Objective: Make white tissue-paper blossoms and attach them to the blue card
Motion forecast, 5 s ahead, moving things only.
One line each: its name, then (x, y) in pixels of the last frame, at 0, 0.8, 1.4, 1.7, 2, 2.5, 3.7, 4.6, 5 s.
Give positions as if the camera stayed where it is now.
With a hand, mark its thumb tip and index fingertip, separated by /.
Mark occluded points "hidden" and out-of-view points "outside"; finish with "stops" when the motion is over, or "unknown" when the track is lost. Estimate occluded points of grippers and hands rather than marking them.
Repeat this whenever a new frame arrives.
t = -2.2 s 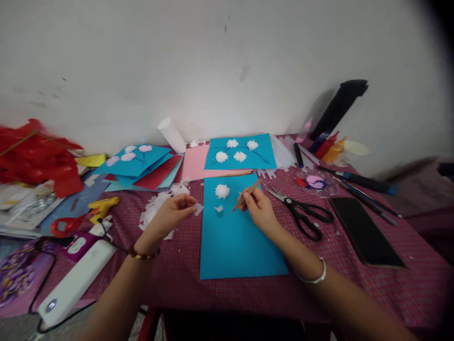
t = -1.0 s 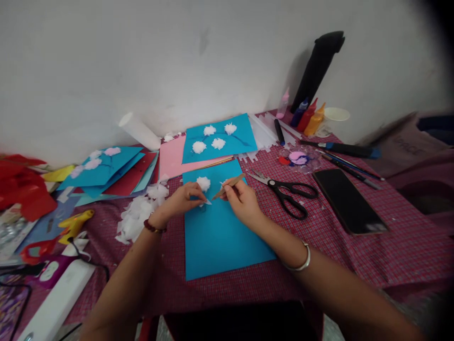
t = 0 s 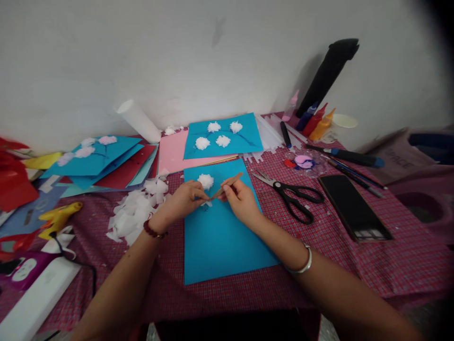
wooden stick tool: (226, 187) (222, 188) (227, 187) (226, 190) (231, 188) (226, 193) (215, 200) (200, 189) (197, 192)
white tissue square: hidden hidden hidden hidden (150, 169) (166, 186) (191, 198) (199, 200) (199, 203)
left hand: (208, 201)/(210, 203) (189, 197)/(194, 201) (141, 173)/(149, 174) (160, 176)/(153, 181) (147, 171)/(148, 176) (160, 190)/(159, 189) (186, 202)/(184, 208) (193, 208)/(195, 215) (194, 209)/(197, 214)
right hand: (224, 186)/(221, 186) (218, 187)/(218, 187) (226, 185)/(225, 186) (225, 188)/(224, 189) (228, 187)/(227, 188) (224, 191)/(222, 191) (212, 202)/(205, 202) (197, 192)/(195, 195) (195, 194)/(193, 199)

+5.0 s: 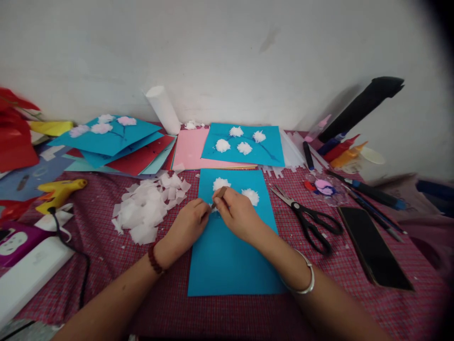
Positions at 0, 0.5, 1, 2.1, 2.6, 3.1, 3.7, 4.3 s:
wooden stick tool: (219, 197) (217, 197) (248, 207) (233, 214) (235, 206) (234, 205) (231, 211) (231, 214)
white tissue square: hidden hidden hidden (203, 214) (212, 211) stops
left hand: (207, 212)/(208, 218) (210, 209)/(209, 216) (206, 210)/(212, 204) (203, 211)/(201, 215) (208, 209)/(216, 206) (211, 209)/(215, 205) (211, 206)/(216, 204) (211, 200)/(214, 200)
right hand: (217, 199)/(214, 203) (216, 201)/(212, 203) (249, 202)/(245, 201) (227, 213)/(220, 212) (231, 208)/(223, 209) (232, 207)/(225, 207) (227, 214)/(220, 213) (226, 214)/(219, 215)

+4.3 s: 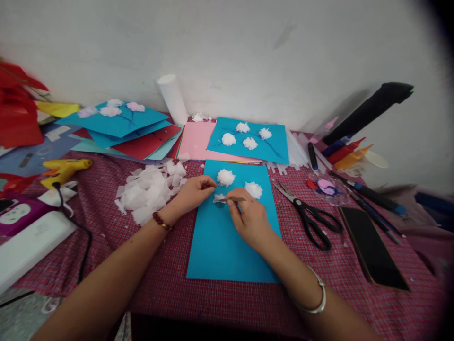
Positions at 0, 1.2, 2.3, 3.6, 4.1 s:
wooden stick tool: (235, 201) (241, 192) (256, 192) (264, 187) (256, 190)
white tissue square: hidden hidden (187, 170) (228, 196) (232, 199)
left hand: (214, 189)/(218, 190) (172, 176)/(183, 173) (189, 172)/(188, 177) (224, 195)/(227, 199) (225, 196)/(229, 199)
right hand: (230, 201)/(223, 202) (238, 193)/(235, 192) (253, 191)/(251, 191) (261, 185)/(259, 184) (254, 190)/(251, 188)

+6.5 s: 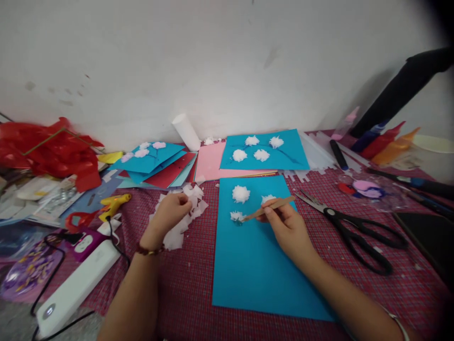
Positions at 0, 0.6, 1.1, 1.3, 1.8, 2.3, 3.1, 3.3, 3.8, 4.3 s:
wooden stick tool: (268, 208) (265, 209) (263, 211) (259, 209) (265, 214) (253, 217) (254, 216) (266, 211) (262, 209) (269, 206)
white tissue square: hidden (222, 223) (231, 235) (236, 228) (238, 222) (236, 216) hidden hidden hidden hidden
white tissue square: hidden hidden hidden hidden hidden hidden hidden (208, 183) (226, 223) (239, 218)
left hand: (192, 203)/(188, 211) (219, 219)/(219, 223) (228, 230)/(232, 235) (231, 225)/(231, 228) (234, 216)/(232, 220) (234, 214)/(233, 218) (199, 181)/(199, 180) (209, 186)/(206, 187) (226, 221)/(224, 226) (236, 219)/(233, 217)
right hand: (266, 207)/(264, 207) (262, 208)/(260, 207) (259, 210)/(256, 210) (257, 207)/(254, 207) (261, 213)/(256, 214) (250, 219)/(243, 221) (252, 217)/(245, 220) (264, 212)/(257, 212) (260, 209)/(256, 208) (267, 205)/(263, 205)

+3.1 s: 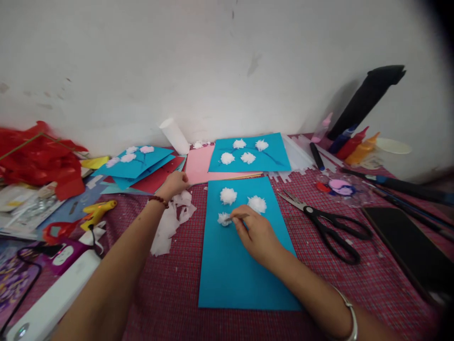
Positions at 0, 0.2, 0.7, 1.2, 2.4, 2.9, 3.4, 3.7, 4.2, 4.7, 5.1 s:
wooden stick tool: (238, 217) (248, 212) (244, 210) (250, 207) (252, 212) (250, 214) (247, 217) (246, 218) (246, 218) (243, 213) (239, 221)
white tissue square: hidden (195, 187) (212, 226) (225, 220) hidden hidden hidden hidden hidden hidden hidden
white tissue square: hidden hidden hidden hidden hidden hidden hidden hidden (192, 210) (200, 218) (206, 226)
left hand: (186, 185)/(187, 184) (195, 190)/(192, 191) (212, 223)/(210, 229) (222, 221)/(220, 219) (174, 191)/(174, 192) (178, 187)/(177, 189) (171, 201)/(173, 200) (194, 211)/(200, 209) (189, 209)/(190, 210) (199, 217)/(198, 217) (206, 220)/(204, 225)
right hand: (236, 218)/(229, 222) (246, 213)/(240, 213) (243, 210)/(240, 209) (248, 207)/(246, 206) (248, 212)/(244, 211) (247, 214)/(242, 214) (243, 217)/(240, 217) (243, 217)/(240, 217) (243, 217)/(240, 218) (241, 213)/(237, 212) (239, 221)/(233, 223)

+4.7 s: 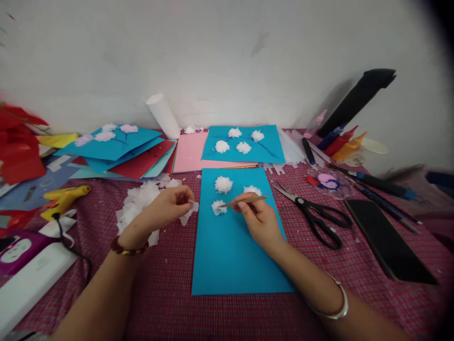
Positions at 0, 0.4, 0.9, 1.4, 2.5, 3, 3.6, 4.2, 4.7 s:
wooden stick tool: (243, 202) (239, 210) (241, 207) (241, 204) (244, 210) (229, 215) (251, 195) (249, 199) (248, 201)
white tissue square: (194, 207) (200, 215) (202, 215) (210, 212) (218, 207) hidden hidden hidden hidden
white tissue square: hidden hidden hidden hidden hidden hidden hidden (177, 205) (189, 203)
left hand: (194, 206)/(192, 205) (201, 209)/(199, 214) (203, 212)/(202, 215) (208, 212)/(204, 217) (212, 208)/(210, 212) (207, 205)/(210, 205) (177, 213)/(180, 209) (172, 205)/(167, 213) (189, 204)/(183, 208)
right hand: (240, 202)/(235, 201) (238, 210)/(231, 212) (240, 206)/(235, 206) (241, 203)/(234, 203) (239, 210)/(232, 211) (226, 217)/(218, 217) (248, 193)/(248, 192) (246, 197)/(244, 197) (247, 197)/(245, 199)

